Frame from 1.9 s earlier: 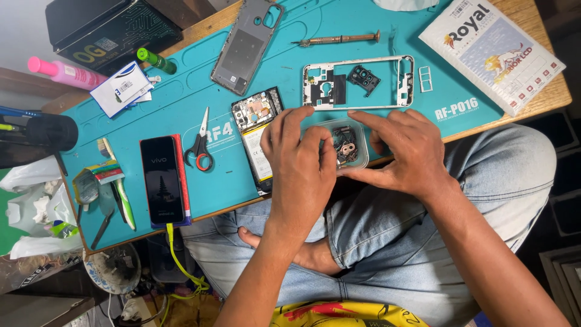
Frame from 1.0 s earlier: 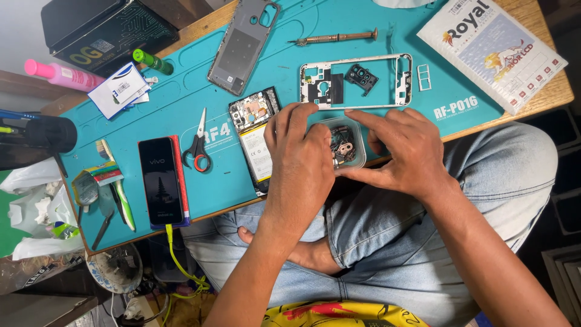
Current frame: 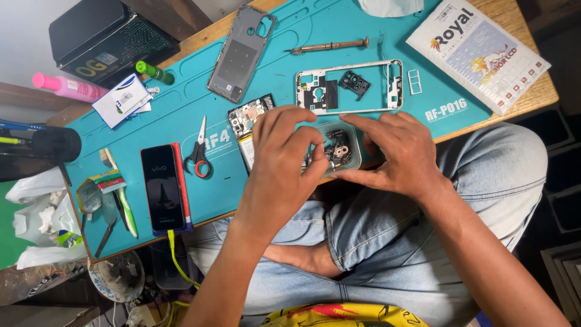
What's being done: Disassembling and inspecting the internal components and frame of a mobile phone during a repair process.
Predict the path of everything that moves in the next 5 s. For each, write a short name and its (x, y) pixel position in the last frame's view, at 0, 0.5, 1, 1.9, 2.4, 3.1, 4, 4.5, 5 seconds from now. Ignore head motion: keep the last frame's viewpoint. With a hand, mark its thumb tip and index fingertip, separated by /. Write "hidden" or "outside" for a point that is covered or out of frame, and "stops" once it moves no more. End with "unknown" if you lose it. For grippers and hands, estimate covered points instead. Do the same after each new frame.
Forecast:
clear plastic tub of small phone parts: (332, 148) (332, 148) (332, 148) (332, 148) (332, 155) (340, 141) (344, 151) stops
left hand: (322, 152)/(318, 146) (300, 164)/(300, 148) (302, 165)/(305, 150) (307, 165)/(306, 155) (324, 189)/(309, 136) (373, 173)/(306, 134) (380, 179)/(329, 129) (349, 157)/(332, 126) (331, 137)/(327, 131)
right hand: (336, 169)/(345, 116) (335, 166)/(345, 115) (335, 166)/(344, 115) (334, 166)/(345, 116) (340, 170)/(345, 118) (343, 179)/(361, 108) (336, 182)/(357, 114) (337, 171)/(356, 115) (332, 175)/(353, 116)

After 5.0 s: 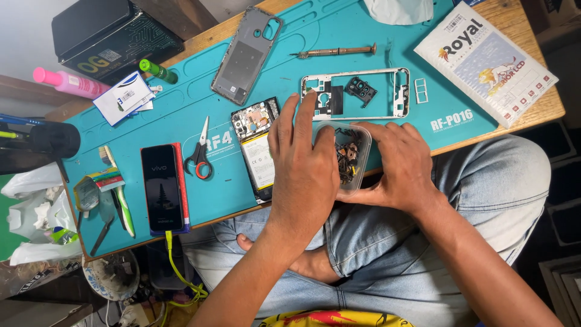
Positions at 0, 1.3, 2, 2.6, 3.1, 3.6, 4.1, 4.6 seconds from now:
clear plastic tub of small phone parts: (342, 157) (338, 160) (334, 161) (335, 163) (330, 160) (334, 160) stops
tiny phone side button: hidden hidden hidden hidden (296, 154) (251, 174) (246, 192) (249, 191)
left hand: (333, 146)/(329, 140) (330, 151)/(325, 153) (319, 149)/(318, 150) (316, 153)/(317, 140) (291, 154)/(296, 158) (240, 177)/(246, 163) (240, 196)/(246, 184) (241, 195)/(246, 182)
right hand: (333, 184)/(356, 126) (328, 190)/(353, 127) (323, 200)/(354, 132) (322, 194)/(353, 135) (320, 197)/(354, 132) (326, 190)/(354, 131) stops

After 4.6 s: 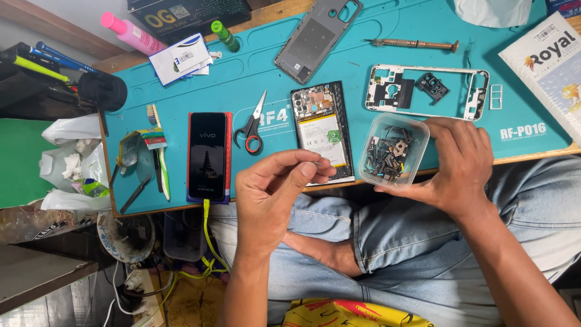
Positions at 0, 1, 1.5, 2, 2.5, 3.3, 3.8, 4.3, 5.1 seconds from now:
clear plastic tub of small phone parts: (393, 152) (396, 152) (396, 153) (397, 153) (380, 160) stops
white phone mid-frame: (427, 92) (427, 92) (427, 92) (427, 92) (427, 92) (376, 123) (352, 185) (349, 195) (348, 197)
tiny phone side button: (319, 166) (323, 170) (325, 175) (321, 178) (300, 186) (267, 164) (302, 181) (311, 187) (316, 183)
left hand: (310, 169)/(316, 157) (315, 174)/(318, 163) (315, 178)/(318, 167) (313, 180)/(316, 170) (291, 187)/(293, 179) (262, 178)/(261, 167) (295, 186)/(299, 181) (301, 197)/(306, 187) (308, 192)/(314, 187)
right hand: (373, 182)/(419, 127) (376, 181)/(419, 125) (377, 184)/(419, 126) (379, 192)/(420, 125) (456, 141)/(481, 106) (422, 168)/(443, 80) (405, 166)/(385, 104) (389, 177)/(370, 114) (392, 179)/(372, 114)

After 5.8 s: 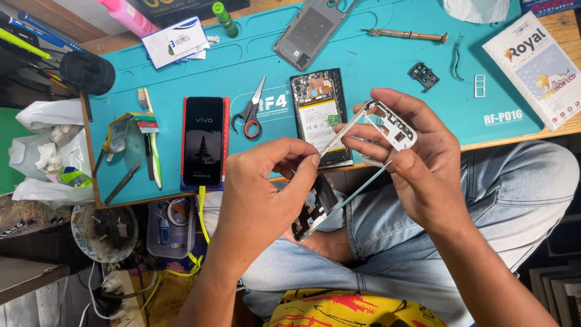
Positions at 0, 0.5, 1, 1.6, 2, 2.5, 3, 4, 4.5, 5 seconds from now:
white phone mid-frame: (352, 170) (352, 172) (358, 174) (359, 175) (364, 174) (371, 162) (425, 134) (513, 182) (524, 215) (508, 209)
left hand: (312, 165)/(314, 158) (312, 166)/(313, 154) (317, 169)/(319, 161) (315, 171)/(319, 164) (319, 170)/(322, 164) (313, 165)/(317, 151) (283, 172)/(287, 169) (376, 217)/(378, 215) (396, 191)/(406, 175) (400, 175)/(407, 166)
right hand: (391, 156)/(379, 92) (387, 184)/(382, 101) (390, 188)/(388, 102) (393, 192)/(387, 106) (405, 176)/(391, 98) (424, 151)/(403, 85) (517, 115)/(467, 55) outside outside outside

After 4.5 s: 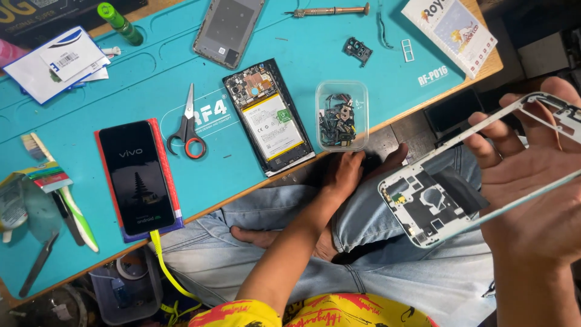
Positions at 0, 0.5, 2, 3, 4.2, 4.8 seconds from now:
white phone mid-frame: (486, 168) (472, 166) (269, 70) (274, 73) (285, 70) (287, 70)
tiny phone side button: hidden hidden (197, 119) (239, 70) (239, 76) (239, 77)
left hand: (359, 168)/(362, 150) (358, 153)/(362, 143) (198, 138)/(194, 116) (239, 89)/(223, 61) (240, 89)/(239, 76) (241, 91)/(238, 77)
right hand: outside/(558, 81) (566, 131)/(541, 72) outside (298, 60)/outside (317, 54)/outside (326, 52)/outside

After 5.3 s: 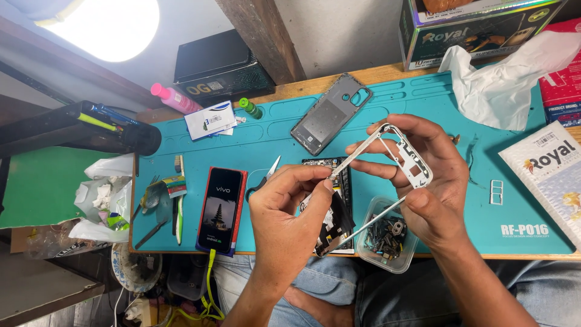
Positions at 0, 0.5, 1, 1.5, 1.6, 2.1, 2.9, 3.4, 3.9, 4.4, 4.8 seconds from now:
left hand: (328, 188)/(331, 174) (332, 188)/(332, 174) (329, 185)/(329, 175) (323, 186)/(324, 176) (322, 187)/(323, 177) (322, 186)/(322, 174) (325, 190)/(329, 179) (322, 190)/(327, 187) (323, 187)/(329, 177) (329, 191)/(331, 184) (317, 190)/(318, 180)
right hand: (405, 197)/(394, 118) (403, 200)/(395, 119) (399, 207)/(394, 122) (392, 212)/(391, 126) (393, 214)/(392, 126) (402, 216)/(394, 128) (428, 193)/(404, 112) (406, 197)/(389, 119) (426, 157)/(386, 107) (422, 163)/(386, 111) (422, 168)/(387, 108)

